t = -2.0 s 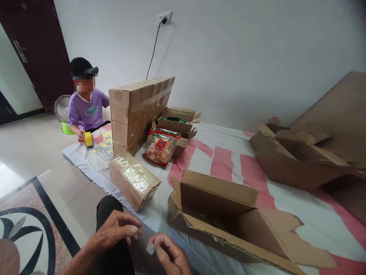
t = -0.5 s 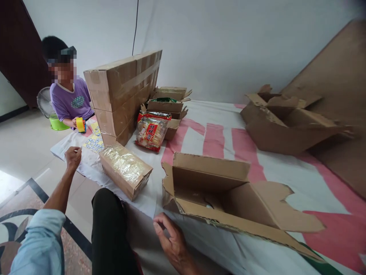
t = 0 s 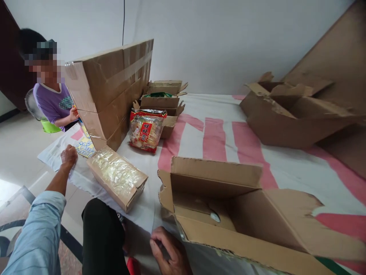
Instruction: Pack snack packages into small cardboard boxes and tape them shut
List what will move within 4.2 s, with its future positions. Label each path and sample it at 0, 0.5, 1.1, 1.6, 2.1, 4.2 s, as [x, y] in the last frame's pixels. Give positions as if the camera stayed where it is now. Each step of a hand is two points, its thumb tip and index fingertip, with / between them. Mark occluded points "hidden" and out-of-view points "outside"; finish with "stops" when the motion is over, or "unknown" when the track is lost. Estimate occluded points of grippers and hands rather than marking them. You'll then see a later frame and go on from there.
empty open cardboard box: [234, 214] [234, 214] [234, 214] [224, 201] [235, 217] [197, 146]
small taped cardboard box: [117, 178] [117, 178] [117, 178] [117, 178] [117, 178] [103, 173]
left hand: [74, 150]/[76, 154] [66, 148]/[66, 146] [139, 220]/[141, 212] [177, 203]/[167, 192] [168, 208]/[161, 199] [93, 145]/[89, 145]
right hand: [154, 240]/[151, 244] [153, 240]/[151, 245] [215, 272]/[211, 272] [235, 226]/[242, 209] [255, 258]/[247, 223] [203, 179]/[212, 168]

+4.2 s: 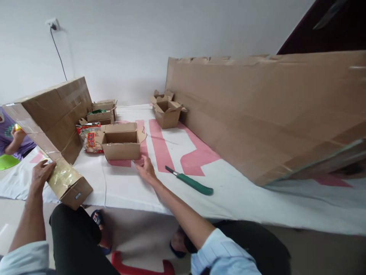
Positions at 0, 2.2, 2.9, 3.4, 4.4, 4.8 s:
small taped cardboard box: [69, 184] [131, 187] [128, 189] stops
green-handled knife: [192, 183] [192, 183] [192, 183] [192, 183] [196, 174] [134, 180]
left hand: [53, 163]/[51, 164] [105, 183]/[104, 182] [108, 187]/[111, 181] [108, 192]/[111, 180] stops
right hand: [135, 163]/[140, 155] [154, 184]/[146, 180] [162, 186]/[159, 184] [186, 198]/[188, 196] [198, 180]/[197, 186] [137, 181]/[135, 183]

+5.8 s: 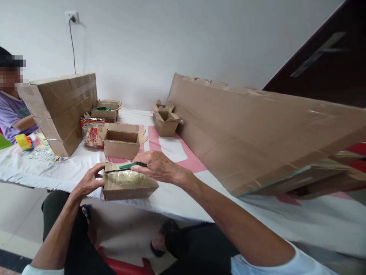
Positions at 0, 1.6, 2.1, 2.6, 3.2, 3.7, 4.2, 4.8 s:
small taped cardboard box: [129, 182] [133, 184] [136, 182] [138, 182] [137, 177] [133, 182] [132, 186] [134, 187]
green-handled knife: [129, 166] [143, 168] [173, 170] [221, 167] [203, 191] stops
left hand: [110, 181]/[114, 169] [111, 179]/[117, 171] [111, 177]/[116, 171] [116, 179]/[121, 168] [118, 181]/[119, 161] [116, 175]/[116, 163] [118, 179]/[120, 167] [110, 175]/[115, 170]
right hand: [132, 167]/[135, 169] [142, 170]/[149, 172] [166, 170]/[171, 171] [204, 167]/[200, 166] [166, 176]/[164, 164] [150, 194]/[147, 181] [147, 192]/[145, 190] [166, 177]/[159, 165]

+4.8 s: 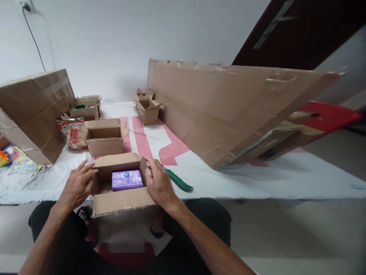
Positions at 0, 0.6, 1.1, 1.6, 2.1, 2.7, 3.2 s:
purple tissue pack: [127, 180] [127, 180] [119, 183] [120, 185] [124, 187] [123, 164] [113, 157]
left hand: [95, 179]/[99, 172] [102, 200]/[95, 166] [102, 194]/[96, 164] [102, 203]/[97, 167] [103, 203]/[98, 167] [104, 184]/[99, 156] [100, 154]/[94, 136]
right hand: [149, 169]/[141, 158] [145, 170]/[141, 166] [131, 185]/[127, 175] [134, 189]/[130, 181] [135, 192]/[129, 183] [131, 158]/[129, 147] [122, 140]/[122, 138]

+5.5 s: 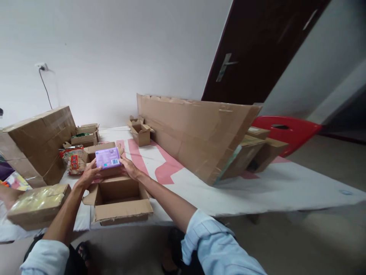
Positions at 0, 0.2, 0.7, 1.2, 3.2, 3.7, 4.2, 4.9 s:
empty open cardboard box: [101, 150] [101, 150] [101, 150] [104, 159] [78, 162] [81, 157] stops
purple tissue pack: [108, 158] [107, 154] [108, 154] [149, 155] hidden hidden hidden [89, 160]
left hand: [104, 168]/[103, 156] [103, 164]/[102, 154] [102, 163]/[101, 151] [100, 177]/[103, 167] [76, 168]/[74, 165] [80, 161]/[78, 158] [81, 160]/[80, 156] [86, 170]/[89, 158]
right hand: [117, 158]/[113, 155] [118, 155]/[114, 151] [117, 154]/[114, 149] [151, 162]/[151, 155] unknown

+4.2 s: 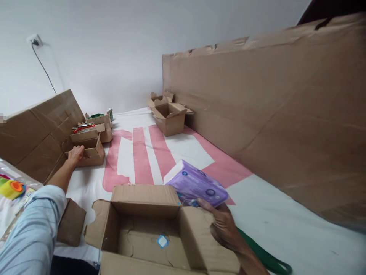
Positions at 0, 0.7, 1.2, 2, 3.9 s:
small taped cardboard box: [150, 231] [150, 231] [150, 231] [139, 211] [112, 171]
purple tissue pack: hidden [85, 169] [84, 171] [77, 175] [72, 180]
left hand: [86, 158]/[84, 153] [88, 177]/[93, 158] [82, 171]/[85, 166] [75, 176]/[74, 167] unknown

